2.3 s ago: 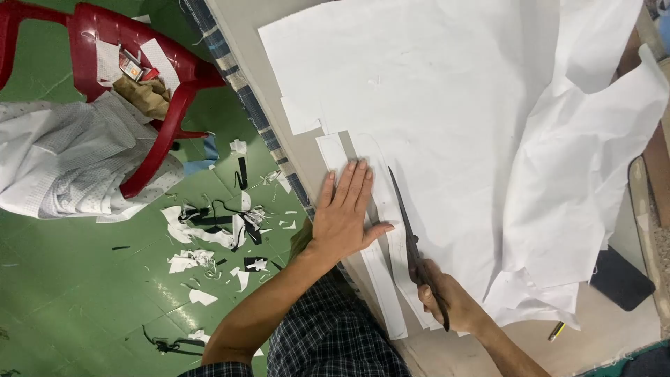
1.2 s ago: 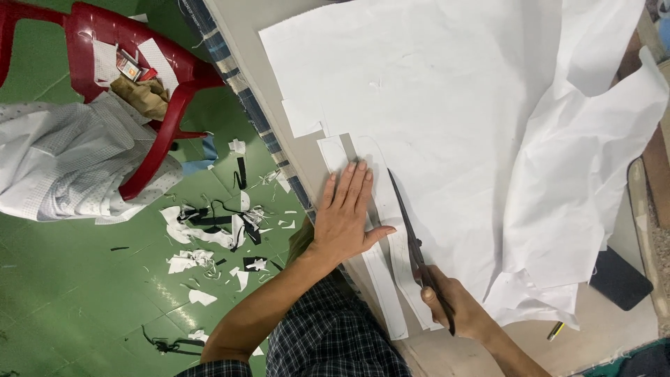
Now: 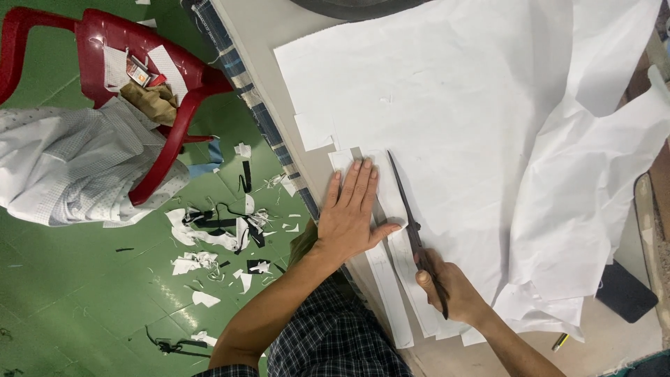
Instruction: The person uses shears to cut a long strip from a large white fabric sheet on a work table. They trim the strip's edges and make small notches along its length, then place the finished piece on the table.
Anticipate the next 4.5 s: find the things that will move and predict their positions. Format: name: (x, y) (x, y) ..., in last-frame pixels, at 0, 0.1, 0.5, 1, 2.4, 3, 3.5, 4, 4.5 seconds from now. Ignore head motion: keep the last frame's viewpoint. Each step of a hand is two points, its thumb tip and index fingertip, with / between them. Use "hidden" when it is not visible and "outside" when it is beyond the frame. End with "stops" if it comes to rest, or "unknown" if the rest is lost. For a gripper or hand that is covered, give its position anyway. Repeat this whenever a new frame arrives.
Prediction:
large dark tailor's shears: (412, 228) (412, 229) (413, 226) (412, 229) outside (492, 369) (397, 276) (287, 193) (278, 179)
left hand: (403, 226)/(376, 168) (403, 226)/(377, 168) (402, 226)/(376, 168) (401, 229)/(377, 172) (448, 344)/(458, 314) (420, 338)/(434, 300) (346, 296)/(377, 282) (372, 124)/(414, 99) (372, 115)/(410, 89)
right hand: (420, 272)/(415, 268) (419, 272)/(415, 268) (425, 268)/(413, 265) (418, 269)/(415, 273) outside outside (363, 307)/(356, 278) (237, 227)/(229, 212) (227, 197)/(211, 183)

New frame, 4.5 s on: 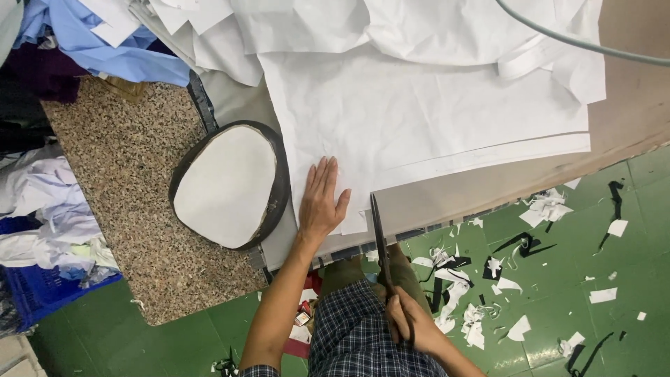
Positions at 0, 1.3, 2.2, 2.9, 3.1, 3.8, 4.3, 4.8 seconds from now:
large dark tailor's shears: (384, 260) (435, 253) outside (584, 109) (578, 121) (570, 125) (534, 103) (521, 96)
large white fabric sheet: (419, 82) (419, 82) (425, 8) (447, 18) stops
long white fabric strip: (482, 158) (482, 158) (482, 158) (490, 156) (484, 157) (456, 158) (267, 150) (401, 172)
left hand: (349, 189)/(335, 162) (352, 191)/(339, 164) (384, 81)/(343, 76) (441, 179)/(411, 169) (440, 172)/(416, 163) (413, 166)/(395, 156) (335, 154)/(323, 145) (478, 161)/(470, 159)
right hand: (388, 300)/(379, 305) (444, 300)/(432, 297) (558, 28)/outside (588, 155)/(593, 132) (586, 164)/(589, 141) (578, 166)/(569, 147) (558, 150)/(543, 139) (555, 124)/(544, 107)

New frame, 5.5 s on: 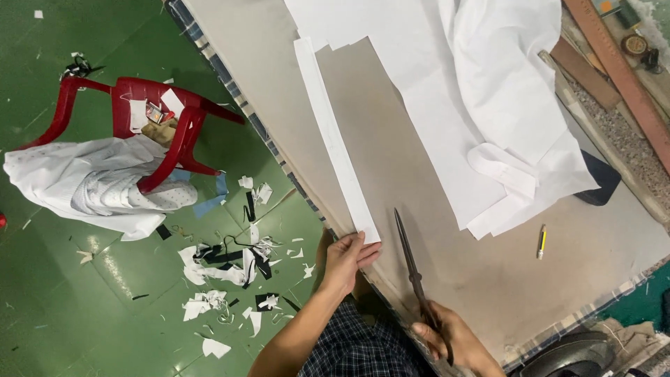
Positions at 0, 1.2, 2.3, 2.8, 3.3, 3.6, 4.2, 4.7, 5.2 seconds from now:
large dark tailor's shears: (415, 278) (383, 285) (383, 278) (388, 278) (389, 277) (390, 274) (388, 260) (380, 252) (378, 252)
long white fabric strip: (335, 141) (339, 154) (344, 160) (343, 161) (344, 163) (344, 163) (344, 158) (336, 143) (334, 140)
left hand: (363, 234)/(368, 236) (361, 237)/(366, 247) (362, 237)/(367, 249) (363, 237)/(367, 251) (363, 238)/(368, 246) (362, 238)/(368, 248) (363, 240)/(368, 247) (343, 192)/(333, 165) (343, 187)/(334, 157)
right hand: (412, 324)/(413, 318) (390, 308)/(371, 311) (381, 312)/(375, 308) (385, 311)/(386, 310) (389, 309)/(393, 315) (388, 308)/(391, 312) (390, 297)/(388, 294) (378, 284)/(379, 286) (377, 283)/(382, 289)

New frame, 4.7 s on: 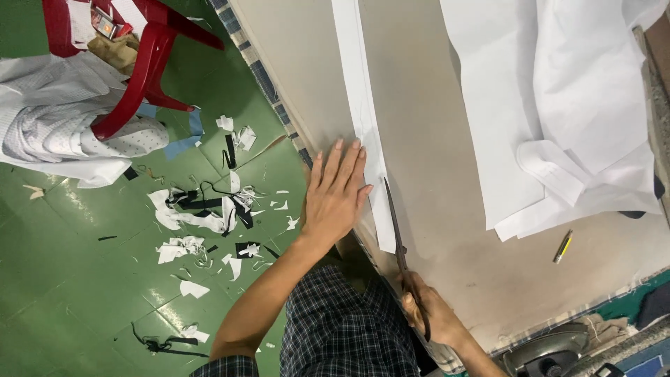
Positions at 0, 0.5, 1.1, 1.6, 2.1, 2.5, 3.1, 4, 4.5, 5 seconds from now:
large dark tailor's shears: (401, 251) (399, 250) (401, 251) (392, 218) (391, 216) (387, 196) (383, 190) (380, 166) (374, 149) (372, 143)
long white fabric strip: (363, 115) (359, 107) (360, 106) (359, 99) (359, 102) (357, 102) (356, 98) stops
left hand: (371, 184)/(363, 150) (372, 179)/(365, 140) (372, 178)/(363, 140) (372, 176)/(364, 138) (372, 176)/(362, 137) (370, 175)/(361, 137) (355, 93)/(349, 46) stops
right hand: (402, 294)/(393, 284) (400, 291)/(397, 289) (403, 291)/(394, 292) (387, 256)/(386, 253) (385, 253)/(385, 256) (384, 234)/(380, 228) (379, 231)/(380, 232) (376, 203)/(377, 212) (365, 183)/(371, 199) (362, 176)/(367, 195)

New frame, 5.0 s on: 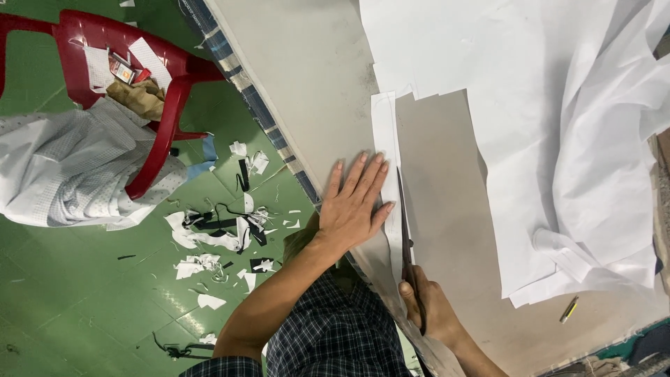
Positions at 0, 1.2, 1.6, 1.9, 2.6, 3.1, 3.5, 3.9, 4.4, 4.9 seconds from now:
large dark tailor's shears: (406, 244) (408, 251) (408, 248) (408, 248) (408, 229) (408, 214) (410, 215) (411, 215) (414, 214) (497, 242)
long white fabric strip: (392, 212) (397, 227) (396, 226) (395, 224) (391, 223) (389, 220) (391, 220) (393, 220) (394, 220) (402, 235)
left hand: (393, 203)/(388, 162) (393, 190)/(401, 148) (393, 190)/(401, 147) (393, 190)/(400, 146) (394, 190)/(392, 139) (394, 190)/(391, 138) (394, 188)/(391, 138) (394, 188)/(391, 138) (393, 188)/(391, 138) (397, 182)/(386, 137)
right hand: (400, 284)/(402, 289) (401, 294)/(395, 289) (401, 288)/(405, 291) (401, 287)/(400, 284) (402, 270)/(401, 270) (401, 254)/(402, 257) (404, 254)/(405, 256) (406, 254)/(407, 254) (411, 253)/(413, 257) (459, 274)/(469, 261)

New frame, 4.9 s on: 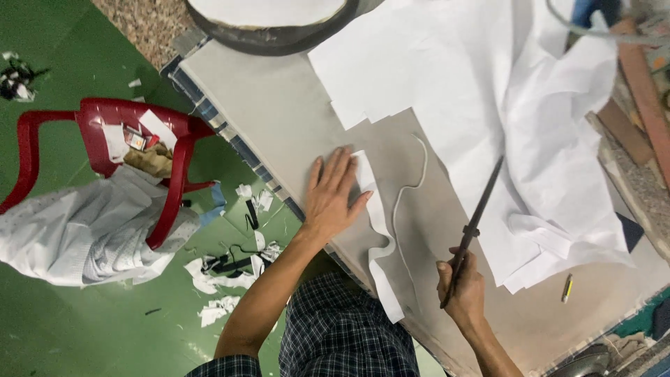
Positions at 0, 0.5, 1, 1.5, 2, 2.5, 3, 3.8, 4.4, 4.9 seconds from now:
large dark tailor's shears: (470, 231) (520, 297) (667, 341) (598, 305) (622, 285) outside (598, 310) (526, 292) (525, 290) (518, 286)
long white fabric strip: (383, 237) (406, 238) (575, 319) (488, 233) (524, 285) (540, 286) (599, 246) (625, 241) (625, 241) (604, 232)
left hand: (371, 192)/(356, 157) (416, 151)/(408, 147) (586, 363)/(627, 348) (490, 214)/(528, 181) (535, 361)/(604, 242) (577, 331)/(541, 323) (634, 280)/(607, 271) outside/(669, 265) (663, 275)/(661, 261) (633, 262)/(606, 256)
right hand: (441, 264)/(452, 253) (481, 314)/(491, 307) (562, 325)/(590, 324) (511, 294)/(538, 297) (518, 286)/(551, 285) (553, 323)/(591, 331) (523, 328)/(534, 298) (477, 334)/(473, 301) (463, 335)/(469, 296) (475, 336)/(457, 298)

